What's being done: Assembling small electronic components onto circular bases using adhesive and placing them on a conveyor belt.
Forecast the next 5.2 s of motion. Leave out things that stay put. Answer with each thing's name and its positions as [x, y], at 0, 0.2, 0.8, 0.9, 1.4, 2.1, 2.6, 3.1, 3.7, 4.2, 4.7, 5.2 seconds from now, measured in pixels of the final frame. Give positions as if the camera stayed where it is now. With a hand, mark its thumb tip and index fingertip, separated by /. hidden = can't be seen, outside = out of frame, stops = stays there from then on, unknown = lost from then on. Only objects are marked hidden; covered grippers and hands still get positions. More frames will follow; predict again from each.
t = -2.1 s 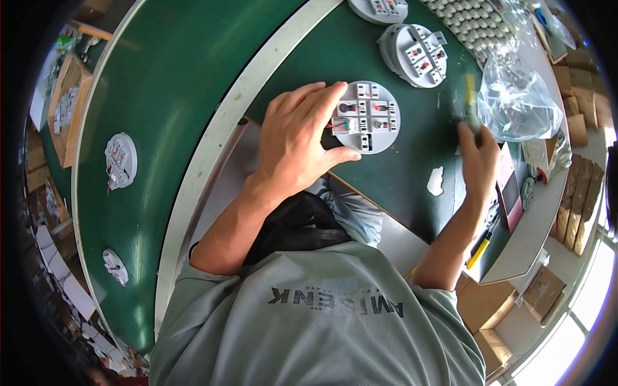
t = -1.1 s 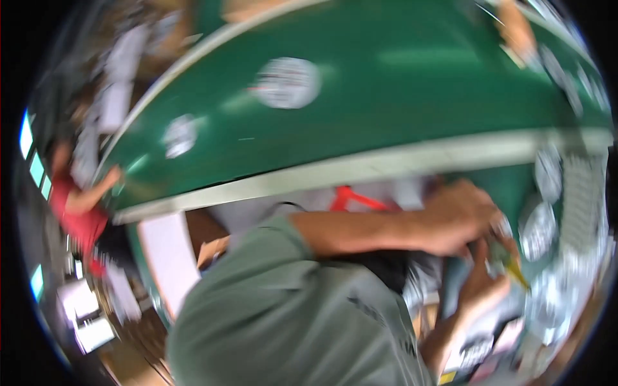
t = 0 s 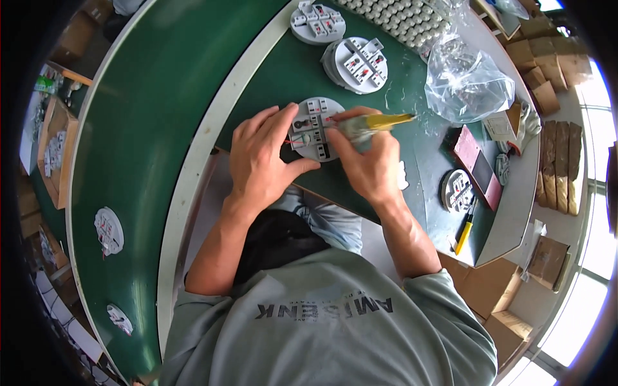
round grey plastic base: [320, 128] [322, 129] [323, 122] [324, 121] [327, 120] [331, 118] [306, 116] [303, 128] stops
glue tube with yellow nozzle: [367, 125] [418, 112] [447, 136] stops
left hand: [310, 165]/[297, 110] [315, 162]/[301, 108] [319, 158]/[307, 95] [319, 158]/[308, 95] [318, 157]/[306, 98] [333, 151]/[313, 95] [273, 85]/[267, 115] [278, 94]/[268, 128] [277, 94]/[265, 128] [281, 90]/[273, 119] [280, 91]/[273, 121] [280, 90]/[269, 123]
right hand: [336, 135]/[348, 116] [390, 129]/[405, 115] [335, 135]/[335, 126] [333, 133]/[335, 124] [435, 104]/[430, 104] [454, 44]/[452, 41] [459, 44]/[459, 44] [466, 53]/[465, 48] [455, 53]/[455, 48] [464, 51]/[463, 45] [469, 51]/[464, 45] [461, 44]/[457, 48]

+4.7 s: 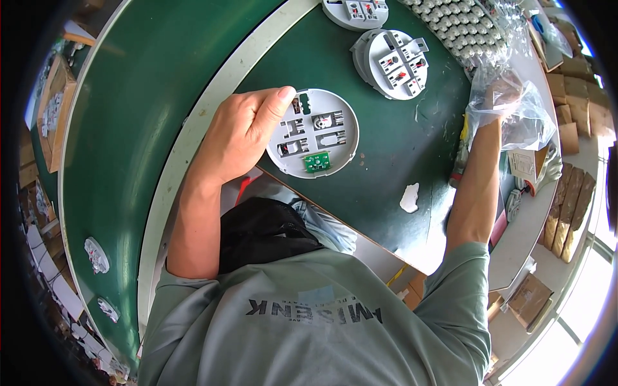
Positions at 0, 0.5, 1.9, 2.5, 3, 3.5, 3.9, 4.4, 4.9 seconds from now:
round grey plastic base: [313, 133] [314, 134] [99, 98] [102, 108] [93, 142] stops
round grey plastic base: hidden hidden outside outside [234, 1] [238, 14] [306, 89] [323, 116] [323, 116]
round grey plastic base: hidden hidden outside outside outside outside outside [185, 23] [205, 18]
left hand: [288, 86]/[276, 118] [288, 85]/[271, 120] [111, 121]/[98, 122] [139, 118]/[114, 105] [202, 2]/[198, 2] [197, 3]/[200, 3] [215, 76]/[213, 82] [148, 33]/[119, 32] [169, 38]/[144, 17]
right hand: [513, 79]/[508, 70] [508, 70]/[502, 71] [511, 87]/[514, 87] [503, 91]/[512, 92] [488, 84]/[496, 74] [496, 82]/[502, 79] [511, 86]/[514, 84] [512, 83]/[512, 81] [510, 76]/[511, 75]

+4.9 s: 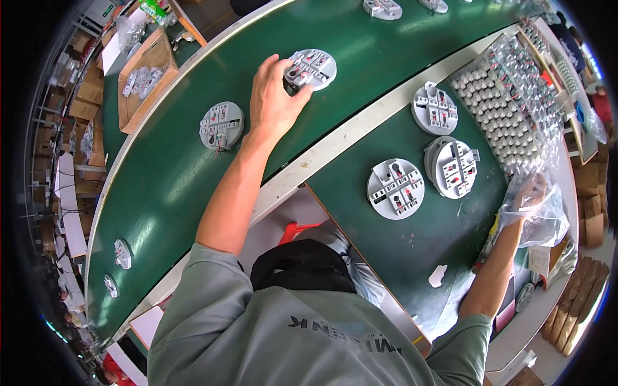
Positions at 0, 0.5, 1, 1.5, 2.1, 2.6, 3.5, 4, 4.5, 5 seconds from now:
round grey plastic base: [311, 70] [300, 73] [298, 76] [291, 83] [288, 91] [251, 84] stops
round grey plastic base: [382, 8] [382, 8] [382, 8] [382, 8] [382, 8] [359, 11] [346, 22] [344, 15] [329, 19] [325, 26]
left hand: [303, 89]/[288, 61] [298, 93]/[291, 79] [305, 79]/[293, 68] [299, 73]/[296, 71] [297, 85]/[290, 77] [354, 8]/[347, 6] [350, 18]/[349, 19] [349, 10]/[342, 11] [337, 13]/[330, 13] [331, 18]/[325, 17]

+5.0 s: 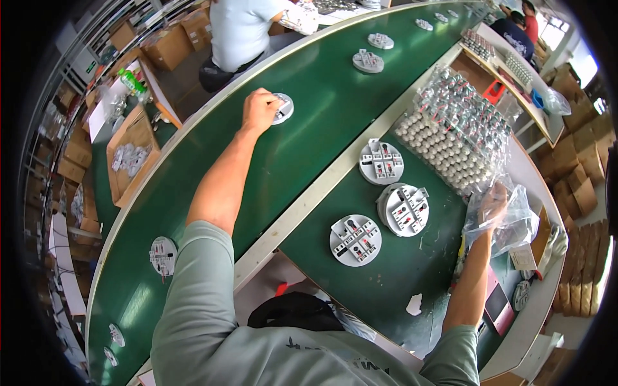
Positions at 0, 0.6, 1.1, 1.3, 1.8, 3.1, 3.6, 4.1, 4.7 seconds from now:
round grey plastic base: [355, 240] [355, 240] [355, 240] [355, 240] [359, 258] [361, 241] [370, 277] [374, 290] [389, 298]
round grey plastic base: [278, 108] [266, 111] [208, 196] stops
left hand: [281, 101]/[276, 101] [269, 104]/[264, 103] [301, 149]/[294, 135] [330, 250]/[317, 216] [352, 291]/[341, 249] [363, 266]/[362, 219] [352, 309]/[349, 267] [358, 330]/[338, 294] [369, 341]/[356, 309]
right hand: [491, 185]/[495, 182] [491, 182]/[493, 180] [488, 183]/[493, 181] [487, 186]/[494, 184] [509, 209]/[507, 204] [498, 183]/[497, 175] [524, 167]/[523, 152] [498, 251]/[508, 239] [423, 314]/[436, 306]

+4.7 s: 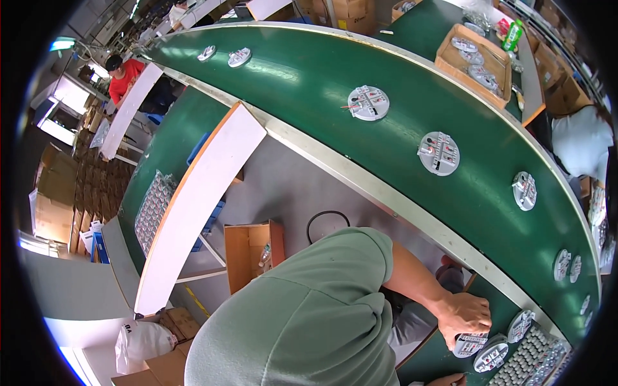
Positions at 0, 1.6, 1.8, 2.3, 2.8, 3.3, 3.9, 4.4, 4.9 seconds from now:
glue tube with yellow nozzle: [466, 373] [466, 373] [466, 373] [466, 373] [466, 373] [483, 356] [495, 334] [494, 318] [477, 362]
round grey plastic base: [469, 341] [483, 304] [488, 298] [486, 300] [493, 294] [485, 300] [485, 301] [488, 298] [492, 300]
left hand: [446, 346]/[483, 328] [486, 314]/[521, 297] [487, 304]/[522, 293] [486, 303]/[519, 296] [493, 312]/[521, 304] [487, 306]/[517, 298] [487, 305]/[520, 294] [489, 305]/[520, 296] [495, 308]/[523, 301]
right hand: [465, 370]/[465, 375] [487, 353]/[491, 355] [503, 323]/[508, 323] [502, 304]/[506, 302] [496, 351]/[501, 359] [491, 340]/[494, 343] [507, 312]/[513, 316] [505, 313]/[510, 319] [490, 344]/[498, 348]

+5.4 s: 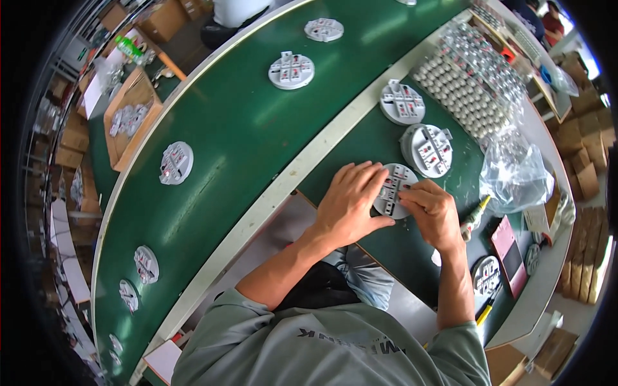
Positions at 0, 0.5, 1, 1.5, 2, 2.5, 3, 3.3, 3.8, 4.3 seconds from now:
round grey plastic base: [395, 191] [393, 194] [403, 180] [408, 182] [414, 209] [403, 201] stops
left hand: [386, 219]/[385, 170] [385, 222]/[384, 172] [393, 212]/[399, 164] [394, 206]/[401, 161] [411, 207]/[400, 190] [396, 180]/[383, 193] [396, 177]/[384, 192] stops
right hand: [406, 205]/[402, 196] [405, 206]/[403, 199] [413, 193]/[415, 185] [411, 193]/[416, 186] [424, 210]/[432, 194] [508, 166]/[508, 161] [507, 141]/[506, 139] [526, 142]/[523, 137] [518, 183]/[516, 175] [504, 190]/[501, 184]

